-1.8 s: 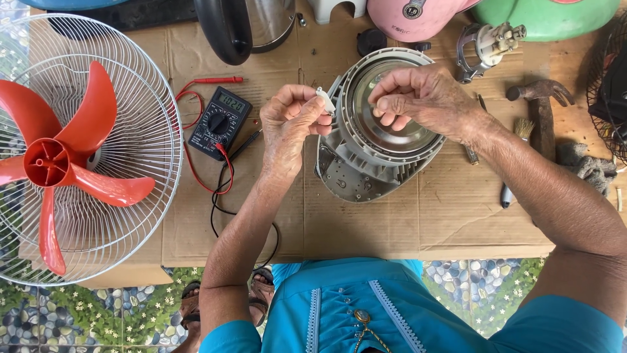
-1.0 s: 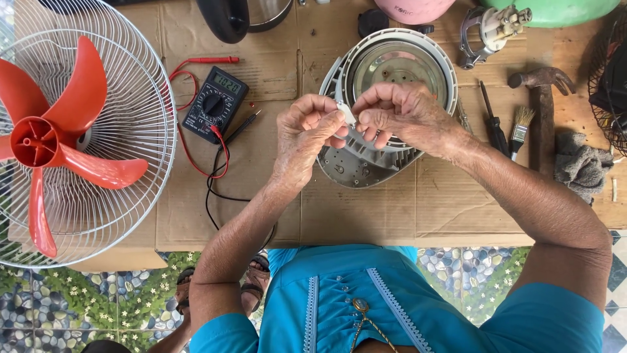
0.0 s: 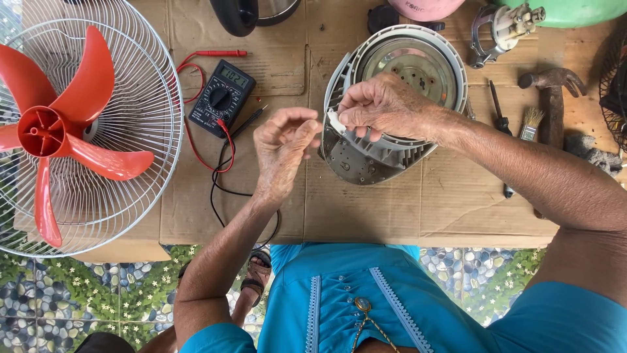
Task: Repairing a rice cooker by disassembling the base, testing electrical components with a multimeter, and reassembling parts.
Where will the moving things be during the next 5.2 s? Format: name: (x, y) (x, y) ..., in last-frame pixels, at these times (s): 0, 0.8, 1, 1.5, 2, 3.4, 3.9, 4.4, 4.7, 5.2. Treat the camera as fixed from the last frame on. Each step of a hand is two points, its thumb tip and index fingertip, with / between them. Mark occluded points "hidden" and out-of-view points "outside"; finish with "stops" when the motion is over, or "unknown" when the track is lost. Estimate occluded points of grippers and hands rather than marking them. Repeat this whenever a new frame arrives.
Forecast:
white rice cooker lid with metal inner plate: (398, 100) (398, 100) (398, 100) (398, 100) (396, 100) (410, 134) stops
small white plastic latch piece: (336, 122) (336, 137) (337, 138) (332, 147) (328, 129) (347, 114) (349, 116) hidden hidden hidden
left hand: (316, 121)/(313, 114) (329, 138)/(328, 138) (334, 139)/(330, 140) (327, 150)/(324, 151) (323, 133)/(323, 135) (339, 116)/(336, 119) stops
right hand: (342, 124)/(344, 124) (342, 134)/(348, 142) (344, 136)/(346, 144) (435, 23)/(422, 36) (442, 45)/(441, 34) (486, 120)/(485, 111) stops

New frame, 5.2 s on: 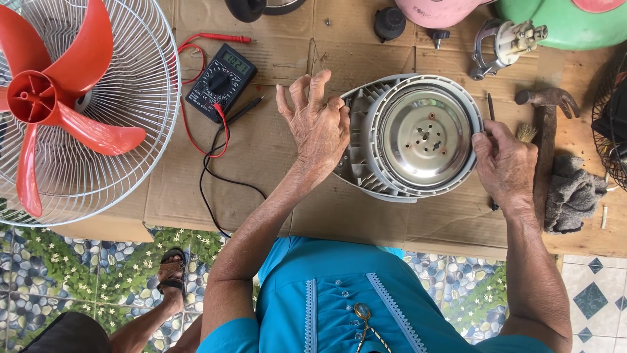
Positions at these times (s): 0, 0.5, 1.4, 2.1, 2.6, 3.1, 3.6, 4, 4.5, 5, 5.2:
clear-handled screwdriver with brass cap: hidden hidden hidden hidden hidden (498, 137) (413, 121) (377, 101) (379, 96) (382, 97) (374, 100)
left hand: (340, 113)/(339, 112) (323, 130)/(340, 113) (340, 121)/(340, 117) (324, 118)/(335, 100) (336, 130)/(341, 122) (334, 128)/(339, 120) (331, 133)/(340, 122) (332, 133)/(339, 123) (334, 129)/(337, 121) (336, 128)/(334, 122) (344, 123)/(332, 122)
right hand: (479, 135)/(481, 127) (478, 136)/(481, 129) (479, 138)/(481, 129) (495, 157)/(510, 153) (495, 157)/(507, 144) (510, 142)/(517, 148) (432, 125)/(434, 112) (376, 104)/(386, 90) (378, 97)/(385, 86) (381, 97)/(390, 84) (373, 99)/(381, 89)

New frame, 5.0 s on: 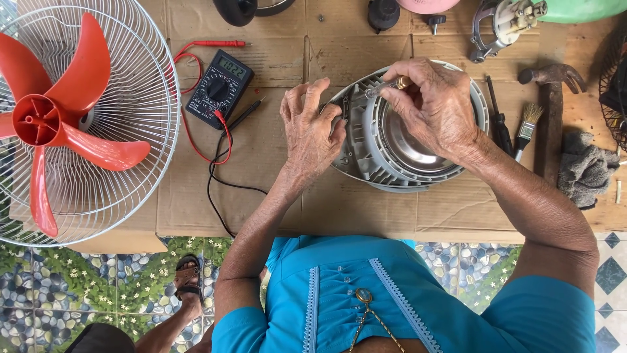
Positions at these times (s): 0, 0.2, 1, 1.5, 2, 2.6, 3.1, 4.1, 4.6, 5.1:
white rice cooker lid with metal inner plate: (406, 126) (406, 126) (406, 126) (406, 126) (406, 126) (405, 127) (424, 115) (412, 76) (434, 72) (454, 75)
small white plastic latch piece: hidden hidden (337, 104) (299, 125) stops
clear-handled screwdriver with brass cap: (382, 89) (374, 93) (378, 97) (418, 89) (465, 120) (511, 151) (529, 132) hidden hidden (591, 20)
left hand: (337, 124)/(335, 118) (345, 119)/(333, 118) (328, 114)/(325, 114) (288, 133)/(288, 133) (282, 119)/(288, 115) (326, 126)/(325, 130) (331, 136)/(341, 126) (307, 98)/(319, 75) (293, 128)/(298, 122) (326, 130)/(327, 110)
right hand: (381, 89)/(389, 75) (372, 92)/(380, 81) (383, 94)/(389, 83) (441, 73)/(439, 66) (622, 75)/(591, 74) (481, 96)/(465, 99) (499, 92)/(495, 71) (439, 124)/(456, 27) (471, 109)/(505, 18) (530, 33)/(551, 6)

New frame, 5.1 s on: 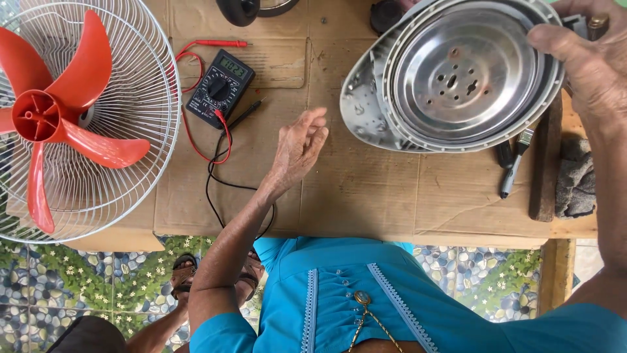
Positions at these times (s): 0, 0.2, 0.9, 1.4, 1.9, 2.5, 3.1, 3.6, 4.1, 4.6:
white rice cooker lid with metal inner plate: (453, 76) (445, 89) (427, 107) (418, 142) (418, 133) stops
clear-handled screwdriver with brass cap: (588, 24) (571, 54) (518, 145) (489, 194) hidden hidden (461, 216) (435, 205) (411, 180) (433, 175)
tiny metal screw: (313, 129) (313, 129) (313, 129) (313, 129) (313, 129) (332, 142) (368, 165) (381, 175) (370, 155) hidden
left hand: (324, 129)/(325, 110) (336, 142)/(340, 127) (386, 190)/(379, 154) (352, 182)/(360, 168) (291, 137)/(291, 120) (295, 126)/(301, 134) (357, 166)/(360, 161) (378, 189)/(373, 162) (369, 164)/(365, 149) (342, 138)/(338, 135)
right hand: (527, 35)/(548, 9) (530, 56)/(530, 38) (511, 103)/(494, 90) (492, 136)/(486, 136) (493, 123)/(494, 147) (504, 130)/(498, 141) (421, 181)/(423, 164) (380, 193)/(383, 174) (367, 158)/(374, 151) (390, 146)/(399, 143)

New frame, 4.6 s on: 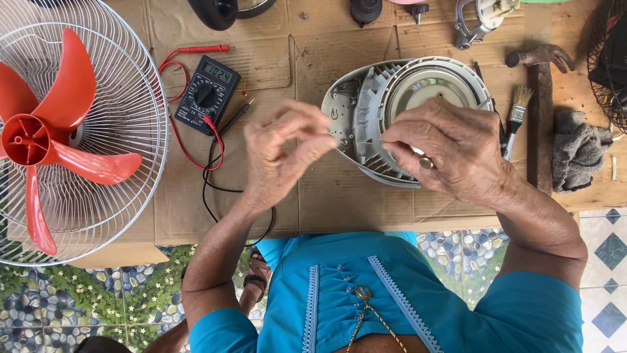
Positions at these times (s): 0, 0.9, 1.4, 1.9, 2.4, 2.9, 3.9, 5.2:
small white plastic latch piece: (288, 123) (288, 123) (288, 123) (288, 123) (288, 123) (289, 119) (307, 115) (306, 118)
clear-handled screwdriver with brass cap: (427, 162) (441, 140) (437, 136) (431, 133) (425, 137) (422, 135) (389, 138) (377, 127)
left hand: (332, 133)/(328, 130) (283, 110)/(290, 100) (281, 109)/(287, 100) (273, 109)/(284, 100) (292, 124)/(283, 116) (289, 125)/(283, 122) (309, 124)/(304, 121) (322, 126)/(317, 125)
right hand: (381, 137)/(390, 132) (409, 113)/(412, 115) (407, 111)/(406, 113) (413, 107)/(403, 114) (405, 109)/(399, 118) (400, 118)/(398, 120) (349, 125)/(353, 121) (338, 116)/(339, 121)

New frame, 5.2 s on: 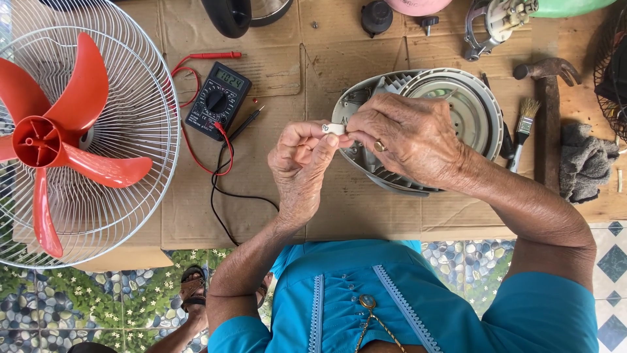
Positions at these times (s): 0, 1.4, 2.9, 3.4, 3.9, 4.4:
small white plastic latch piece: (333, 128) (333, 119) (324, 109) (319, 103) (308, 103) (312, 105)
clear-handled screwdriver with brass cap: (392, 137) (435, 99) (428, 82) (400, 92) (422, 82) (413, 85)
left hand: (336, 134)/(330, 133) (343, 122)/(335, 124) (333, 113)/(327, 116) (326, 109)/(321, 112) stops
right hand: (353, 125)/(354, 130) (354, 120)/(359, 121) (347, 110)/(354, 112) (341, 99)/(347, 106) (337, 101)/(339, 104) (340, 106)/(344, 107)

